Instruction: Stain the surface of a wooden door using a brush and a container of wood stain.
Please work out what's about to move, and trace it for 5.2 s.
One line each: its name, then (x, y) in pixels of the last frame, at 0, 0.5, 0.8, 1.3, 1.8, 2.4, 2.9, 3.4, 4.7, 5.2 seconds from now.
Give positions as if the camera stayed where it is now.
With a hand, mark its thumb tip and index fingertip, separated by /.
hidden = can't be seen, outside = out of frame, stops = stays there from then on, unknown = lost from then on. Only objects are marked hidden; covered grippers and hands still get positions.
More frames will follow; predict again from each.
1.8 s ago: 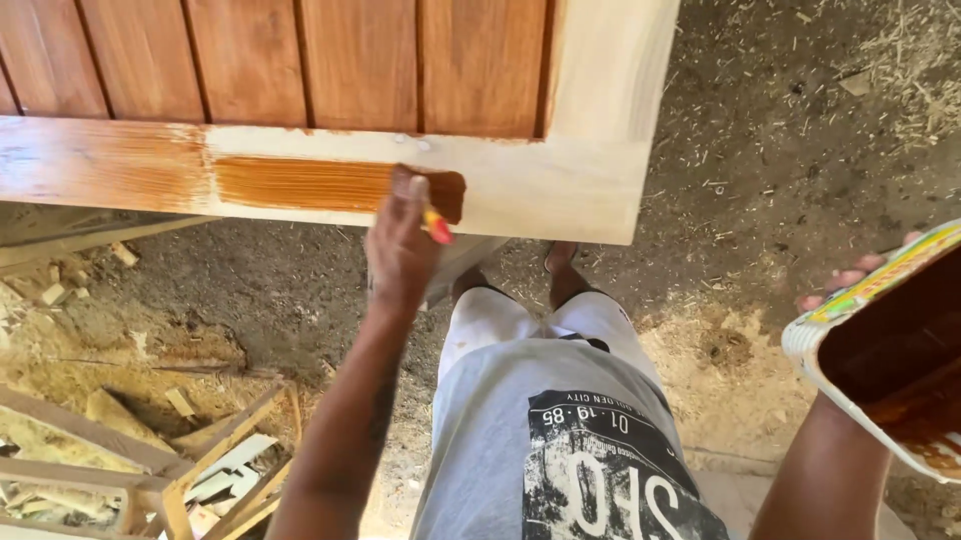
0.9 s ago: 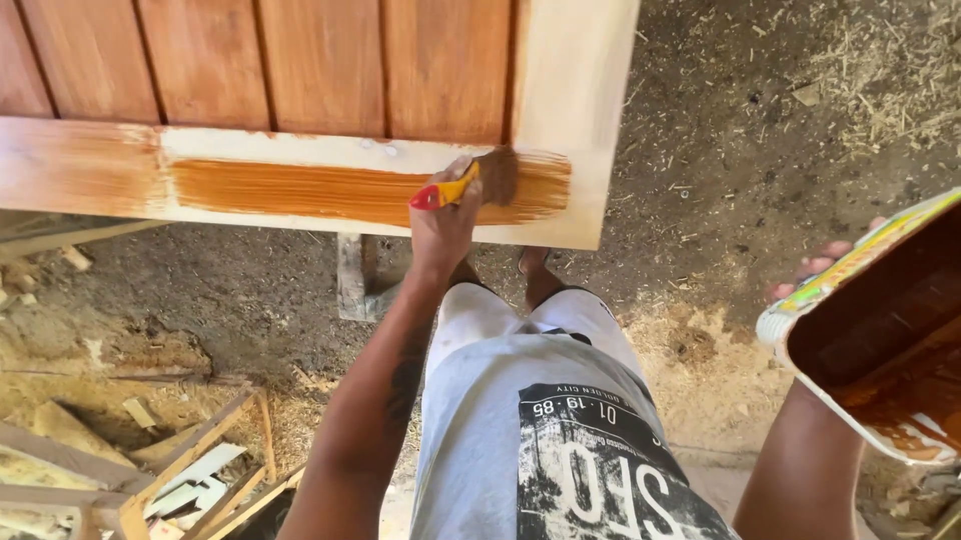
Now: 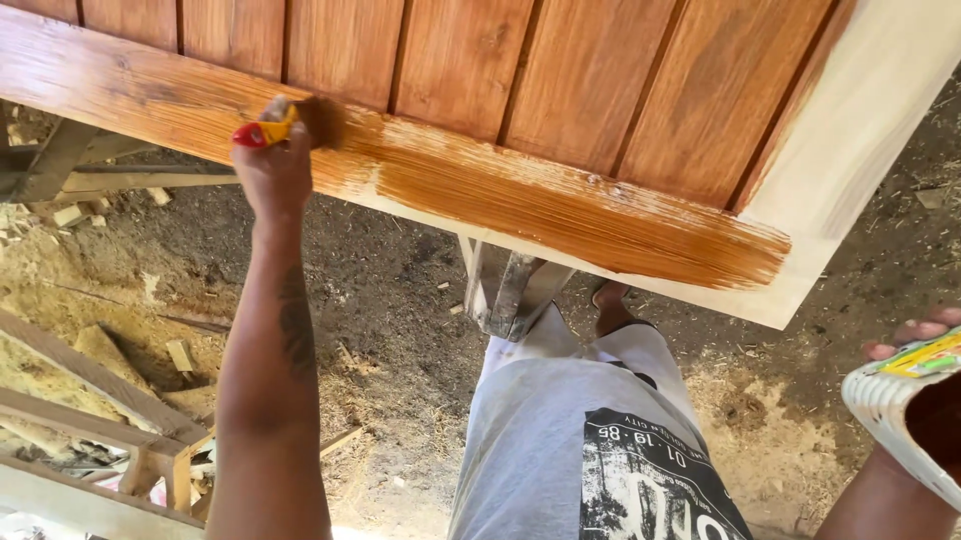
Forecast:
paintbrush with yellow and red handle: (285, 127) (555, 197) (702, 243) (807, 274) (867, 288) (743, 285) (756, 309) (742, 319) (282, 178) (400, 226)
rectangular plastic tub of wood stain: (922, 420) outside outside outside outside outside outside outside hidden hidden
left hand: (288, 120)/(279, 98) (542, 198)/(564, 164) (694, 257)/(722, 216) (792, 290)/(833, 248) (865, 301)/(895, 261) (756, 290)/(755, 263) (762, 315)/(766, 291) (751, 321)/(754, 302) (282, 174)/(270, 156) (403, 218)/(395, 199)
right hand: outside/(953, 351) outside outside outside outside outside outside outside unknown

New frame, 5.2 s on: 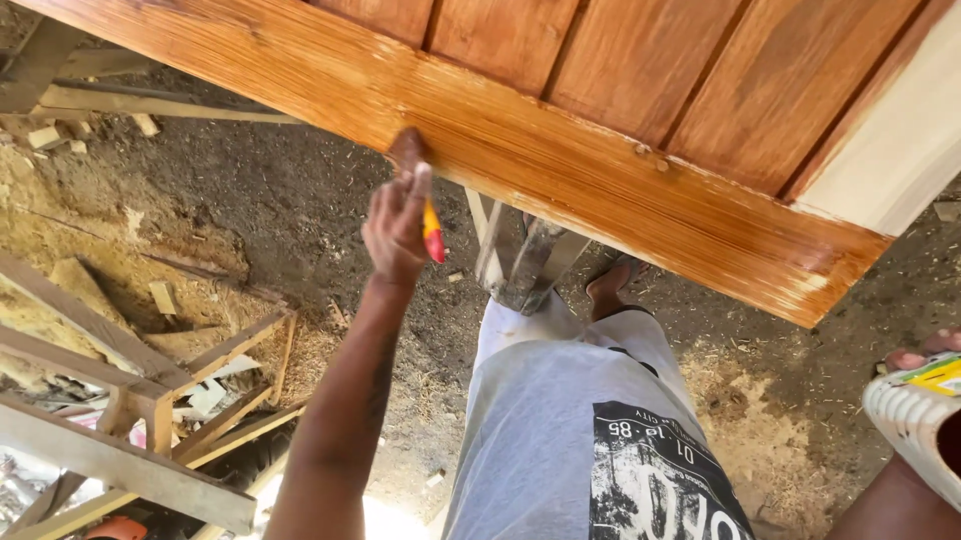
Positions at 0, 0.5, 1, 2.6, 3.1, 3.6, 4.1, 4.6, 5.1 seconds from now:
paintbrush with yellow and red handle: (422, 197) (626, 289) (762, 354) (451, 127) (278, 43) (489, 139) (645, 212) (757, 247) (684, 203)
rectangular plastic tub of wood stain: hidden outside outside (927, 460) (911, 454) (895, 448) outside outside outside
left hand: (425, 188)/(420, 167) (626, 291)/(641, 262) (757, 357)/(791, 329) (462, 128)/(452, 102) (287, 44)/(274, 14) (488, 144)/(488, 101) (638, 212)/(658, 176) (773, 254)/(781, 221) (701, 204)/(688, 178)

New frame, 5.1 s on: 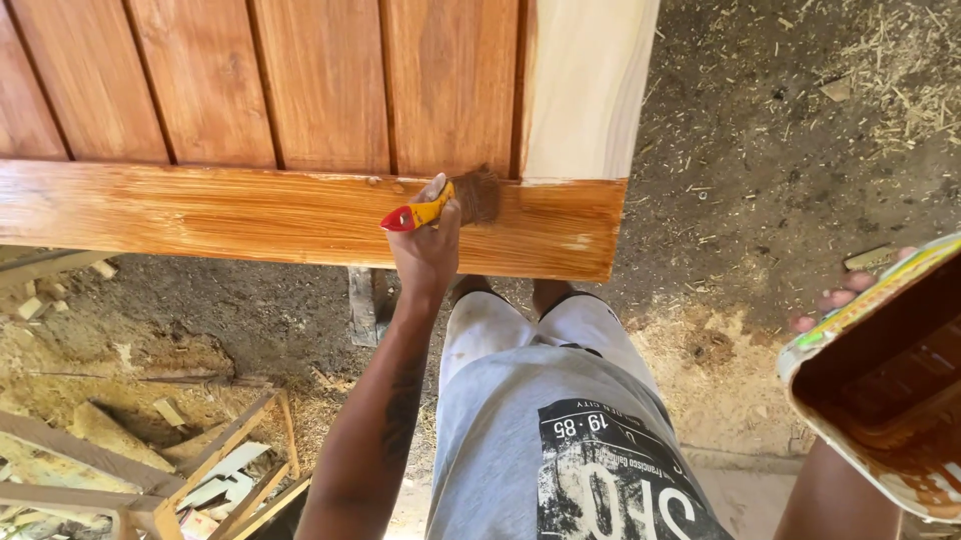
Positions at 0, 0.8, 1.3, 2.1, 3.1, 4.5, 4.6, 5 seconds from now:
paintbrush with yellow and red handle: (440, 206) (181, 192) (154, 190) (460, 222) (450, 228) (516, 239) (560, 238) (638, 238)
rectangular plastic tub of wood stain: (892, 382) (754, 366) (739, 360) (830, 364) (825, 363) (884, 381) (911, 387) outside
left hand: (451, 202)/(438, 181) (182, 189)/(166, 170) (160, 189)/(131, 171) (468, 220)/(460, 191) (455, 223)/(445, 194) (520, 245)/(512, 202) (562, 246)/(560, 204) (646, 257)/(645, 209)
right hand: (946, 348)/(905, 287) (785, 310)/(770, 293) (772, 302)/(753, 283) (873, 297)/(850, 269) (853, 316)/(831, 267) (936, 343)/(883, 284) outside/(912, 294) outside

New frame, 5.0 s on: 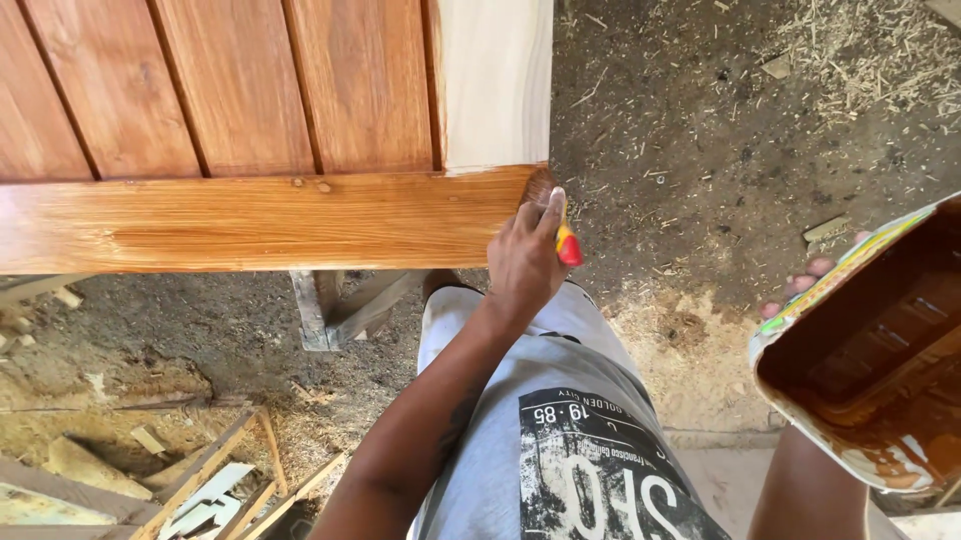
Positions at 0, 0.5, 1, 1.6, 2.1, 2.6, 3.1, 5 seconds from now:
paintbrush with yellow and red handle: (556, 222) (442, 202) (519, 229) (504, 267) (494, 245) (506, 216) (505, 263) (82, 289)
rectangular plastic tub of wood stain: (875, 349) (881, 336) (876, 326) (874, 330) (882, 329) (884, 327) (884, 338) hidden
left hand: (566, 241)/(558, 193) (452, 199)/(440, 178) (519, 231)/(514, 189) (515, 260)/(507, 238) (505, 240)/(495, 215) (515, 215)/(503, 190) (514, 259)/(507, 234) (86, 286)/(60, 277)
right hand: (936, 331)/(867, 264) (940, 330)/(864, 271) (924, 328)/(858, 262) (931, 315)/(850, 260) (936, 328)/(853, 256) (952, 367)/(864, 266) (934, 376)/(862, 279) unknown

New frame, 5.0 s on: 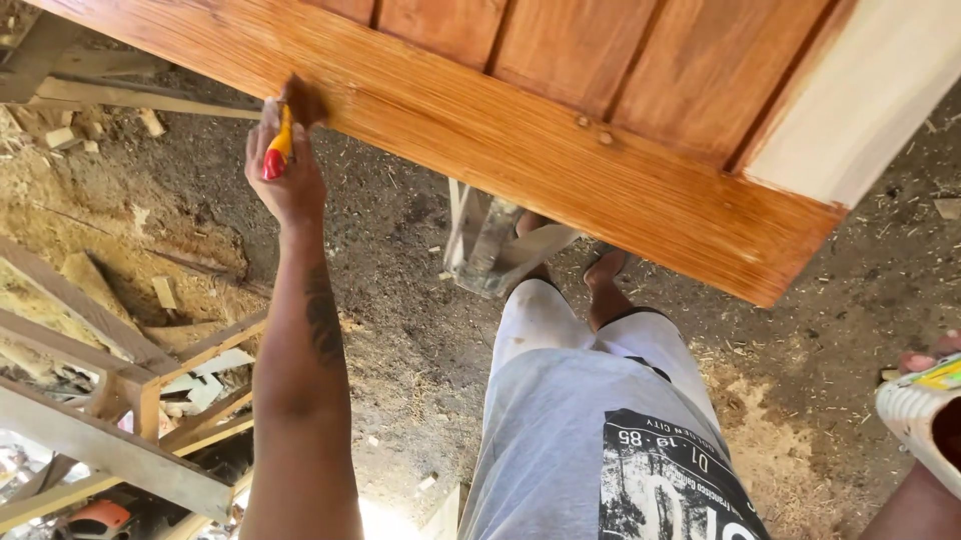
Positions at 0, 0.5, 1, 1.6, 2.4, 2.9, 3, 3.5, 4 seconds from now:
paintbrush with yellow and red handle: (285, 129) (376, 144) (351, 108) (639, 288) (603, 273) (718, 268) (690, 264) (685, 256) (695, 283)
rectangular plastic tub of wood stain: hidden hidden hidden (919, 456) outside outside outside outside outside
left hand: (291, 128)/(271, 107) (390, 145)/(393, 138) (349, 109)/(339, 85) (634, 299)/(647, 262) (599, 270)/(609, 243) (729, 273)/(731, 246) (708, 264)/(709, 239) (705, 263)/(710, 238) (716, 284)/(724, 260)

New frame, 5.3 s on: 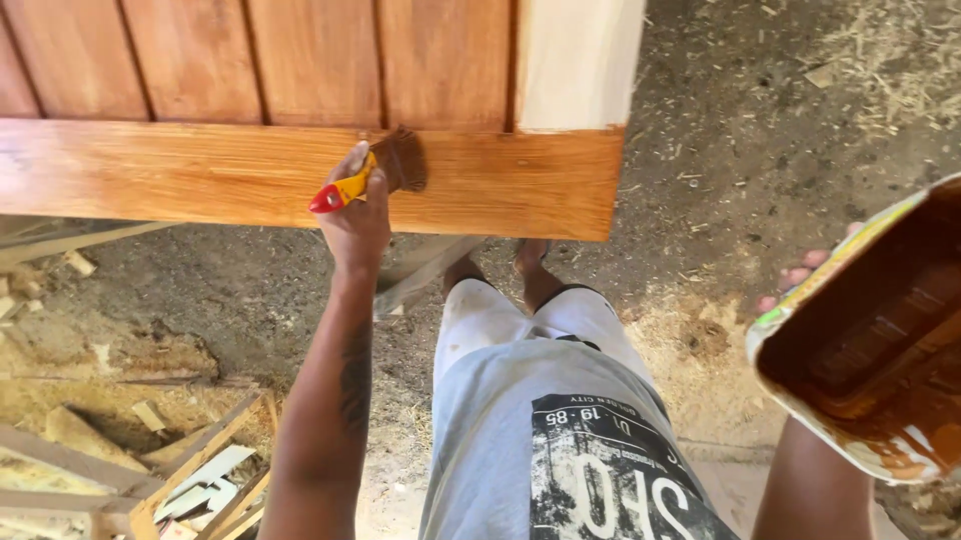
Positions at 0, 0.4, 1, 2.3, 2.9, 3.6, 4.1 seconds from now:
paintbrush with yellow and red handle: (366, 174) (195, 172) (143, 188) (267, 241) (285, 233) (350, 231) (64, 221)
rectangular plastic tub of wood stain: (874, 333) (810, 333) (739, 333) (861, 310) (756, 362) (711, 377) (724, 376)
left hand: (372, 174)/(357, 153) (202, 166)/(187, 149) (143, 187)/(123, 175) (281, 238)/(277, 226) (289, 227)/(288, 210) (358, 231)/(344, 210) (74, 214)/(61, 210)

